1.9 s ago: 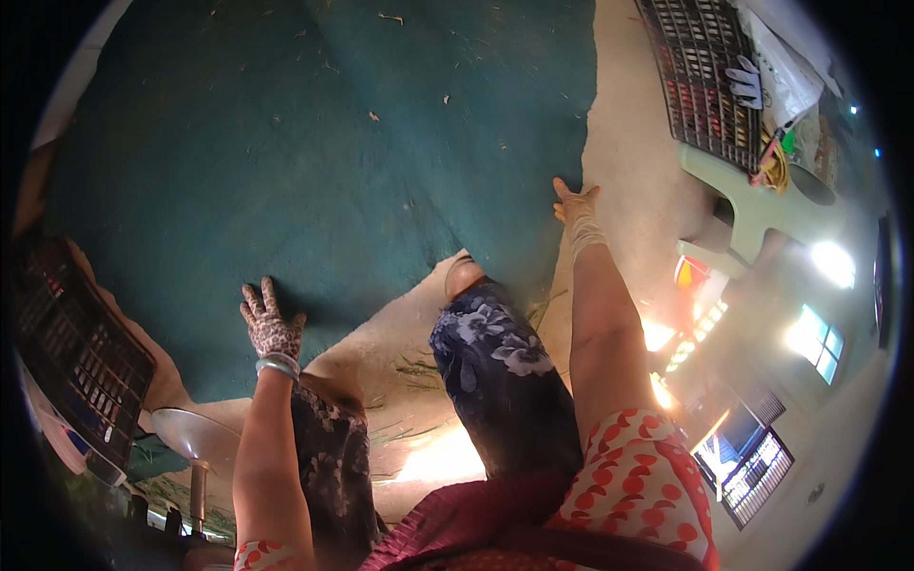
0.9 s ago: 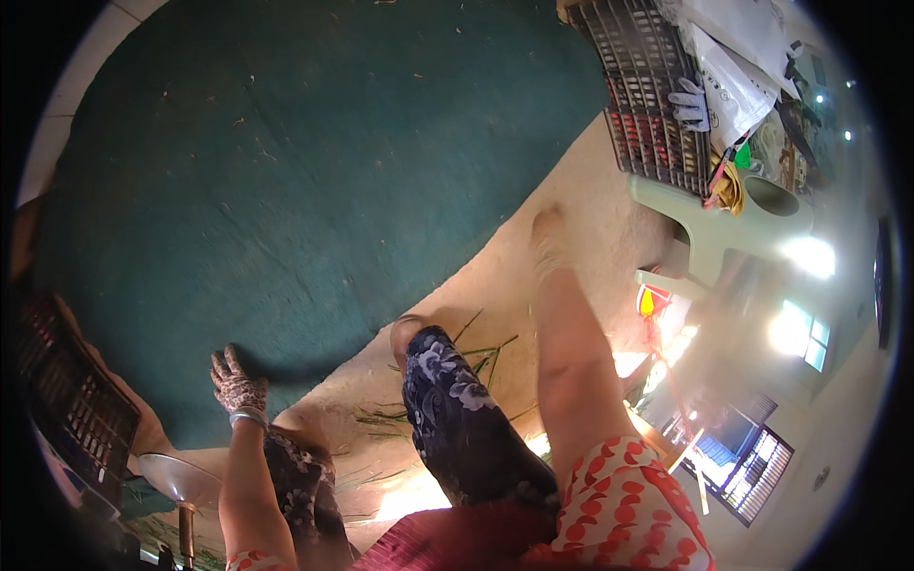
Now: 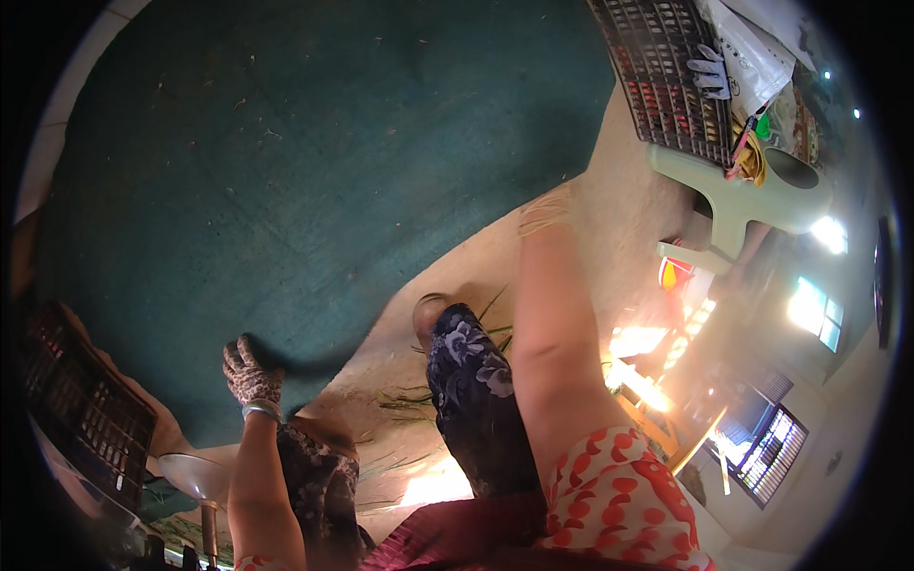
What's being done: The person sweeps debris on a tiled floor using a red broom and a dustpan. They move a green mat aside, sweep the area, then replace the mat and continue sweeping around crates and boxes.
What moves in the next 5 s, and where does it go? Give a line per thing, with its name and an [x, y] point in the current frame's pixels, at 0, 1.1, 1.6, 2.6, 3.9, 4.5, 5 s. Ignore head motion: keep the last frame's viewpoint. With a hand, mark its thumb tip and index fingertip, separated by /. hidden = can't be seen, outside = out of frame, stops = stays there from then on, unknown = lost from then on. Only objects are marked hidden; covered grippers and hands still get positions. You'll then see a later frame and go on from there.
dark green mat: [314, 164] [525, 30] stops
left hand: [279, 373]/[240, 336] [277, 415]/[251, 385] outside/[260, 566] outside unknown
right hand: [553, 116]/[528, 106] [541, 266]/[549, 257] [570, 388]/[567, 387] [591, 445]/[579, 438] [753, 362]/[737, 344] [690, 423]/[678, 418] [667, 458]/[657, 452]

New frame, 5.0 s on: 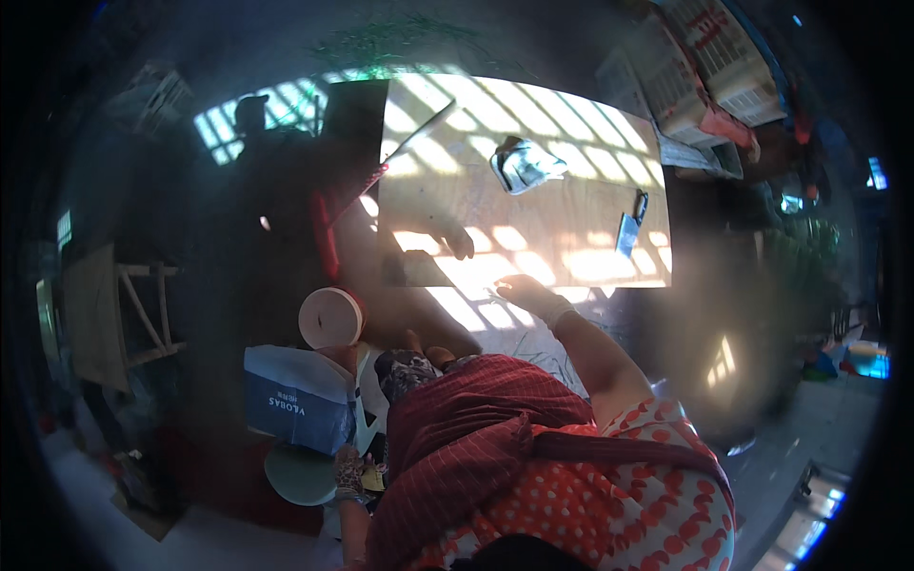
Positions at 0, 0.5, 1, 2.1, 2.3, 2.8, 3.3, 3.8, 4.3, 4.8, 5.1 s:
cleaver with black handle: [631, 226] [631, 226] [617, 242] [423, 556] [398, 564] [358, 534] [319, 512] [315, 510] [321, 497] hidden hidden
folded beige cloth: hidden hidden hidden [332, 516] [332, 516] [332, 516] [334, 507] [346, 508] [345, 509] [348, 512] [339, 491]
left hand: [352, 450]/[352, 447] [345, 357]/[340, 348] [416, 394]/[428, 391] [419, 521]/[397, 521] [412, 528]/[406, 526] [374, 533]/[357, 532] [335, 495]/[324, 495] [344, 488]/[334, 488] [349, 487]/[344, 487] [352, 488]/[348, 489] [349, 494]/[337, 492]
right hand: [501, 289]/[499, 284] [620, 259]/[620, 266] [626, 224]/[630, 228] [434, 509]/[438, 522] [413, 521]/[420, 535] [382, 504]/[372, 499] [348, 493]/[334, 488] [328, 488]/[319, 488] [324, 475]/[321, 475] [328, 485]/[326, 483] [343, 510]/[336, 509]

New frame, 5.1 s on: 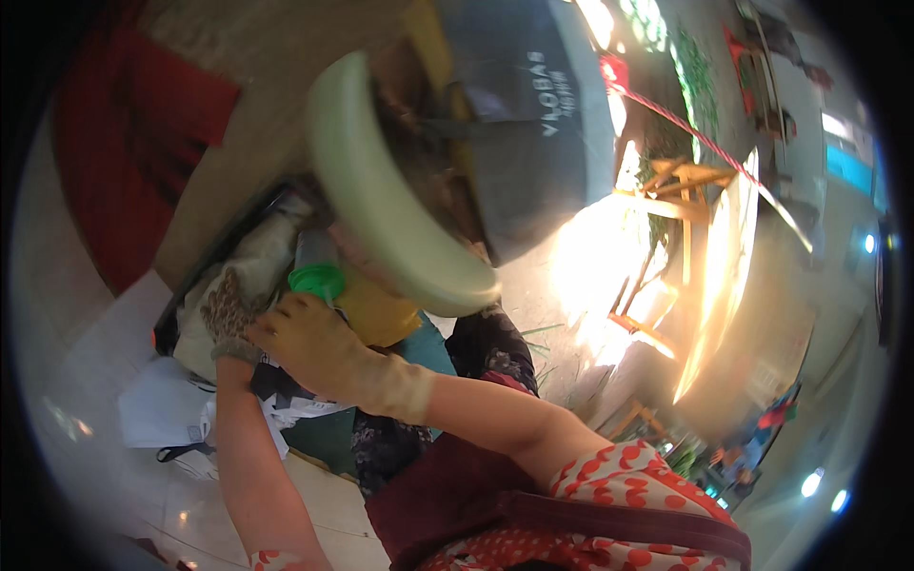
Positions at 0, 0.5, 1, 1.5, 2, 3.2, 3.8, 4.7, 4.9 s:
red broom with polka-dot handle: [650, 104] [650, 104] [676, 115] [666, 125] [620, 167] [554, 349] [565, 324] [576, 337] [574, 334]
folded beige cloth: [246, 278] [248, 338] [248, 338] [248, 338] [248, 338] hidden hidden hidden hidden
left hand: [256, 298]/[234, 274] [359, 370]/[332, 348] [438, 385]/[410, 370] [426, 350]/[421, 337] [394, 403]/[380, 389] [420, 342]/[408, 318] [456, 395]/[443, 379] [501, 430]/[487, 410] [574, 407]/[566, 390]
right hand: [289, 348]/[270, 332] [715, 209]/[718, 185] [770, 214]/[770, 195] [725, 271]/[724, 255] [633, 363]/[652, 336] [510, 543]/[526, 526] [519, 466]/[532, 453] [562, 450]/[575, 436] [580, 427]/[570, 426]

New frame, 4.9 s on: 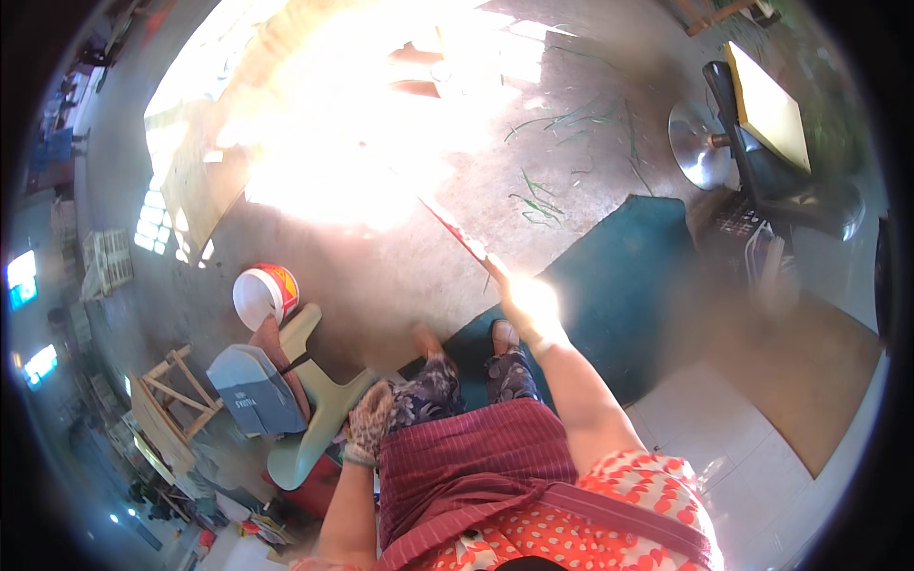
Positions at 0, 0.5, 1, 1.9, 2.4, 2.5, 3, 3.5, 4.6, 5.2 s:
red broom with polka-dot handle: [436, 213] [465, 204] [444, 235] [453, 215] [531, 309] [530, 308] [571, 156] [612, 139] [619, 12] outside
purple drinking bottle: [443, 75] [443, 75] [444, 82] [429, 134] [247, 102] [233, 115] [212, 122] [212, 130] [227, 128] [227, 128]
left hand: [385, 400]/[385, 386] [433, 130]/[428, 113] [447, 88]/[443, 68] [402, 156]/[397, 122] [218, 123]/[206, 86] [209, 127]/[194, 99] [192, 120]/[167, 100] [197, 130]/[164, 124] [308, 189]/[262, 167] [522, 129]/[469, 143]
right hand: [508, 288]/[510, 295] [569, 405]/[581, 377] [541, 408]/[547, 400] [539, 396]/[550, 399] [521, 504]/[525, 513] [510, 499]/[516, 507] [557, 358]/[564, 362] [627, 313]/[629, 325] [723, 138]/[725, 124] outside

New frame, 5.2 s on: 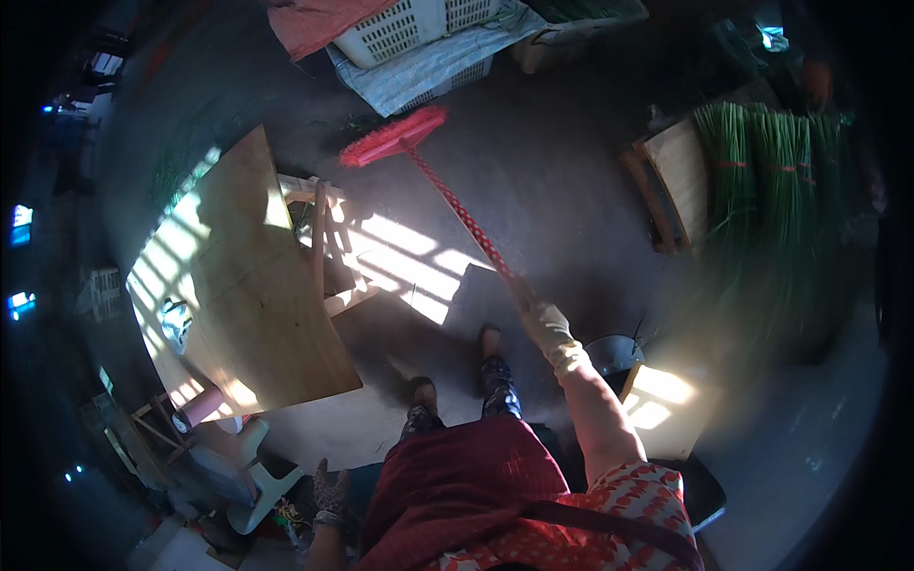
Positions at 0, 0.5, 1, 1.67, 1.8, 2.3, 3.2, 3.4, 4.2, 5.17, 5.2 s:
red broom with polka-dot handle: [426, 168] [328, 141] [321, 127] [366, 168] [371, 161] [370, 208] [436, 199] [437, 224] [391, 247] [398, 398] [391, 410]
left hand: [345, 475]/[324, 461] [366, 439]/[358, 433] [366, 429]/[365, 425] [390, 412]/[392, 411] [390, 404]/[392, 403] [417, 405]/[418, 406] [373, 418]/[382, 418] [364, 451]/[372, 445] [420, 511]/[421, 516] [423, 539]/[421, 532] [426, 538]/[425, 532]
right hand: [520, 300]/[524, 281] [427, 208]/[425, 185] [419, 182]/[415, 166] [523, 195]/[510, 172] [532, 167]/[518, 149] [548, 184]/[518, 175] [600, 270]/[595, 248] [604, 329]/[596, 303] [525, 305]/[524, 287] [572, 423]/[552, 410] [563, 430]/[542, 419]

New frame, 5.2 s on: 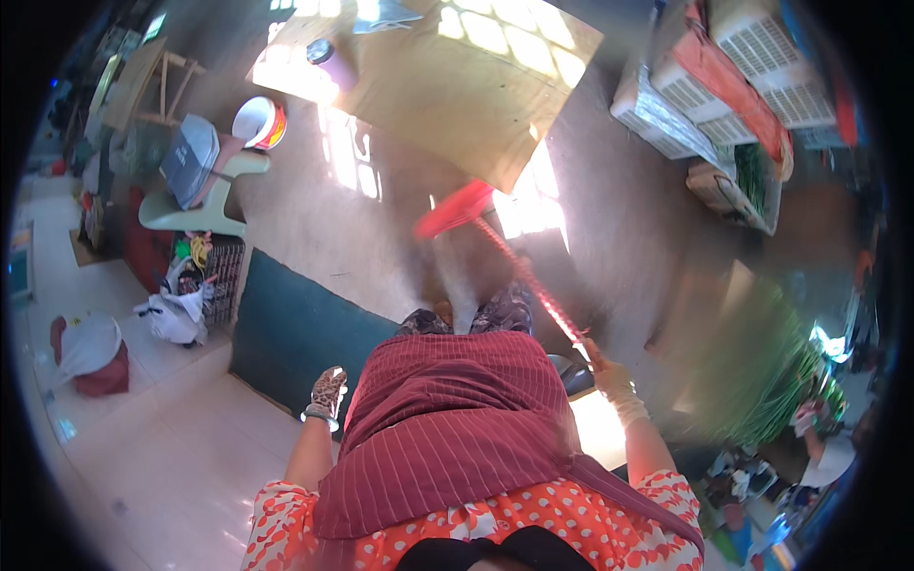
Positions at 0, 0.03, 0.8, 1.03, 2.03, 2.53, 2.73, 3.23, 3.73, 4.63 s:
red broom with polka-dot handle: [493, 237] [479, 238] [444, 236] [334, 274] [444, 155] [494, 250] [538, 228] [567, 252] [606, 181] [597, 71]
left hand: [344, 374]/[341, 368] [346, 376]/[344, 371] [370, 413]/[370, 410] [369, 427]/[369, 424] [370, 445]/[370, 443] [350, 404]/[348, 402] [343, 388]/[342, 387] [343, 354]/[341, 346] [361, 339]/[357, 335] [465, 224]/[459, 229]
right hand: [595, 359]/[590, 339] [588, 358]/[581, 339] [597, 310]/[598, 301] [455, 289]/[448, 283] [490, 228]/[498, 230] [602, 348]/[599, 333] [634, 347]/[637, 338] [573, 382]/[572, 372] [589, 329]/[605, 302] [633, 148]/[630, 151]

